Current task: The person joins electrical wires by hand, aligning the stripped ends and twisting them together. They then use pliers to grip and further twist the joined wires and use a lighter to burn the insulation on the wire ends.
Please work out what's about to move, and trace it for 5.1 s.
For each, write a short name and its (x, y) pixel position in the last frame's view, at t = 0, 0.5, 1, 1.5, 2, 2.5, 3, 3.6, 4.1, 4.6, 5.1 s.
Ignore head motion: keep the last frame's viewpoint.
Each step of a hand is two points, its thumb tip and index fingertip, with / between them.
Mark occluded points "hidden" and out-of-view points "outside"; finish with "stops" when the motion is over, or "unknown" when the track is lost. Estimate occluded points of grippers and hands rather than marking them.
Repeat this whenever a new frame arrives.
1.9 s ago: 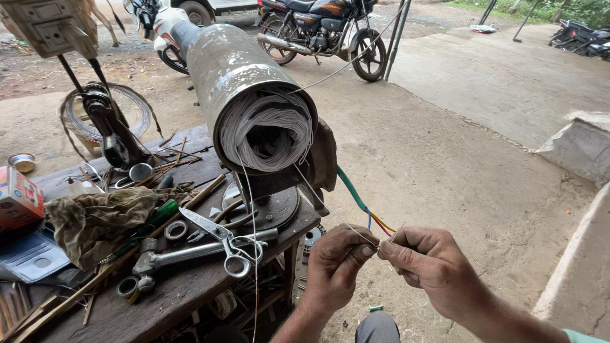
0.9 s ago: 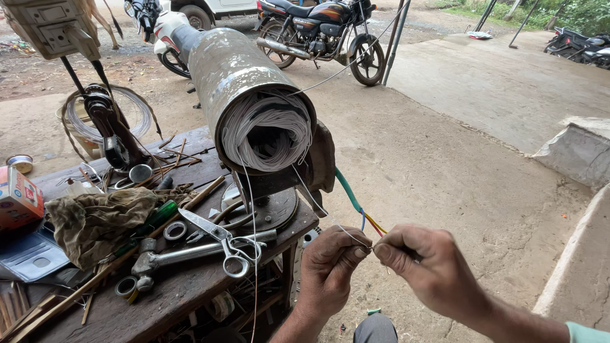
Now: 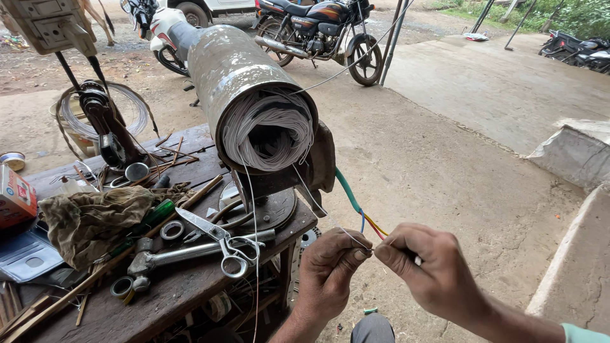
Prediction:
green cable with red, yellow and blue cores: (360, 211) (357, 212) (359, 212) (357, 212) (361, 212) (363, 214) (366, 210) (366, 210) (356, 212) (351, 215) (345, 217)
thin white motor lead wire: (318, 205) (317, 206) (318, 205) (320, 205) (319, 201) (318, 204) (336, 196) (333, 208) (318, 197) (318, 199) (316, 205)
left hand: (366, 252)/(368, 249) (362, 256)/(368, 253) (366, 254)/(366, 251) (367, 252)/(368, 251) (368, 251)/(368, 249) (360, 261)/(360, 233) (347, 270)/(332, 227) (317, 296)/(320, 283) (351, 269)/(366, 242) (351, 273)/(376, 250) (330, 277)/(349, 261)
right hand: (379, 255)/(385, 259) (379, 269)/(380, 255) (382, 257)/(388, 251) (382, 268)/(387, 241) (385, 251)/(384, 264) (442, 243)/(414, 261) (294, 256)/(292, 238) (396, 256)/(403, 231) (370, 266)/(370, 252) (361, 286)/(356, 264) (347, 292)/(349, 284)

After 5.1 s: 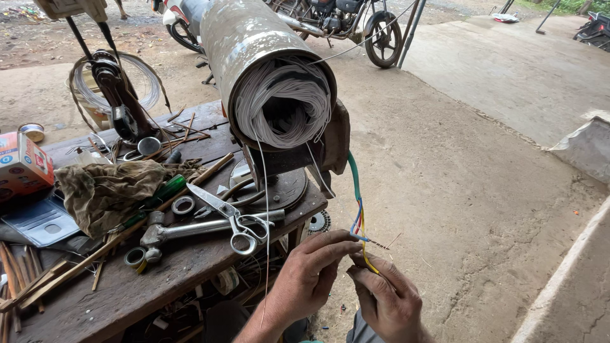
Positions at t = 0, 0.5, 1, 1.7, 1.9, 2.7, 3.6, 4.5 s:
green cable with red, yellow and blue cores: (359, 200) (347, 201) (334, 189) (342, 194) (334, 196) (338, 198) (334, 194) (330, 192)
thin white motor lead wire: (328, 187) (322, 184) (370, 151) (366, 172) stops
thin white motor lead wire: (268, 229) (268, 229) (268, 229) (259, 220) (292, 201) (298, 196) stops
left hand: (339, 259)/(359, 244) (330, 252)/(333, 240) (286, 219)/(291, 211) (279, 220)/(298, 225) (290, 232)/(288, 222) (314, 231)/(320, 224) stops
right hand: (355, 275)/(357, 267) (332, 285)/(340, 253) (399, 181)/(399, 176) (248, 242)/(253, 226) (311, 240)/(311, 230) (336, 245)/(331, 231) (339, 212)/(331, 226) (325, 235)/(329, 221)

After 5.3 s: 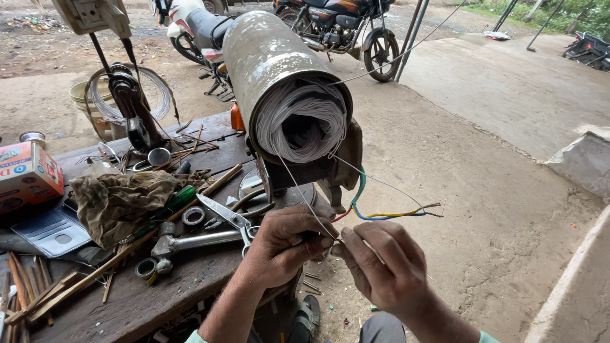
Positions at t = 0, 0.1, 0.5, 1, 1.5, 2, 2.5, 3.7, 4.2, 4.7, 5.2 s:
right hand: (339, 252)/(350, 231) (340, 249)/(348, 231) (350, 234)/(339, 236) (338, 251)/(344, 236) (340, 265)/(358, 234) (343, 250)/(344, 232) (349, 243)/(337, 251) (344, 245)/(334, 255) (341, 252)/(348, 240) (346, 246)/(336, 251) (339, 253)/(345, 243)

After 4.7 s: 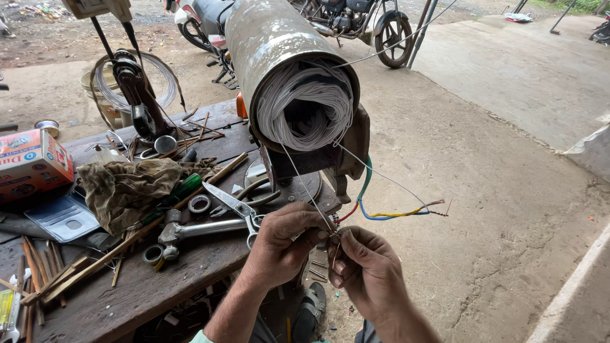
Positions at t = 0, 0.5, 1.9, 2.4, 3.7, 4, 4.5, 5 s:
green cable with red, yellow and blue cores: (359, 198) (360, 200) (372, 198) (369, 202) (382, 155) (380, 157) (373, 153) (378, 168)
thin white motor lead wire: (386, 177) (386, 177) (386, 177) (365, 176) (376, 148) (380, 153) (358, 167) (358, 167)
thin white motor lead wire: (310, 193) (310, 192) (315, 191) (296, 180) (288, 176) (292, 173) (301, 183) (301, 183)
left hand: (326, 233)/(331, 226) (330, 237)/(333, 230) (283, 264)/(287, 248) (366, 219)/(385, 187) (326, 239)/(321, 208) (347, 258)/(329, 205) (401, 234)/(406, 166) (366, 182)/(353, 147)
right hand: (352, 236)/(342, 241) (344, 243)/(350, 233) (408, 225)/(408, 222) (401, 220)/(397, 202) (423, 109)/(412, 110) (411, 109)/(407, 106) (413, 121)/(409, 119) (410, 125)/(407, 117)

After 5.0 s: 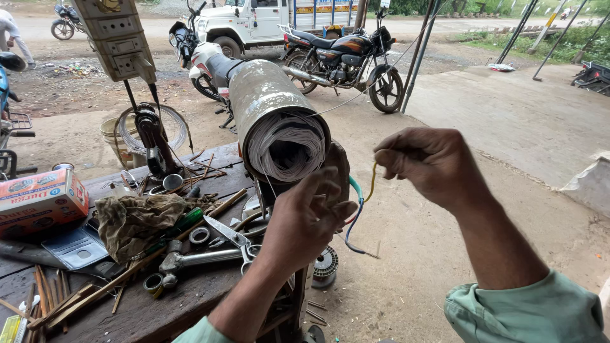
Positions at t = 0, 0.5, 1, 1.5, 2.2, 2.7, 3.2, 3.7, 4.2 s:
green cable with red, yellow and blue cores: (361, 199) (361, 202) (351, 188) (351, 198) stops
thin white motor lead wire: (373, 84) (373, 84) (358, 121) (359, 188) (350, 186) (350, 182) (348, 183) stops
left hand: (346, 210)/(336, 180) (360, 183)/(366, 187) (350, 201)/(360, 199) (366, 233)/(372, 232) (367, 233)/(375, 230) (366, 230)/(374, 227) (369, 230)/(376, 227) (363, 234)/(366, 231) (368, 237)/(373, 234)
right hand: (381, 160)/(378, 154) (365, 175)/(361, 169) (391, 120)/(390, 119) (393, 231)/(403, 232) (382, 244)/(390, 241) (384, 249)/(388, 239) (372, 242)/(386, 236) (386, 224)/(382, 216) (380, 241)/(382, 229)

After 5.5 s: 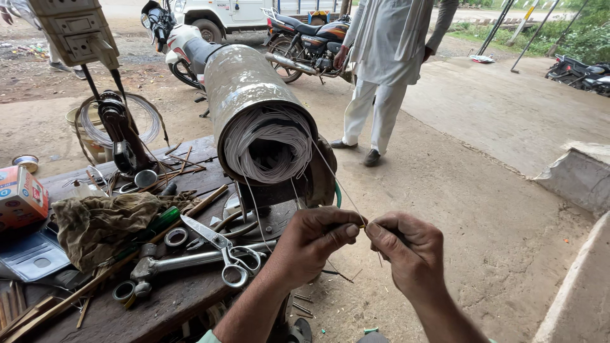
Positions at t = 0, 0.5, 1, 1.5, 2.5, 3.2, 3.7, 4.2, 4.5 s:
left hand: (356, 231)/(364, 225) (354, 234)/(358, 230) (353, 232)/(358, 227) (353, 238)/(358, 229) (352, 235)/(356, 228) stops
right hand: (375, 228)/(370, 229) (388, 225)/(391, 215) (366, 242)/(370, 226) (387, 230)/(392, 229) (365, 242)/(379, 221) (379, 238)/(375, 241) (360, 242)/(368, 235) (371, 243)/(381, 229) (360, 246)/(369, 234)

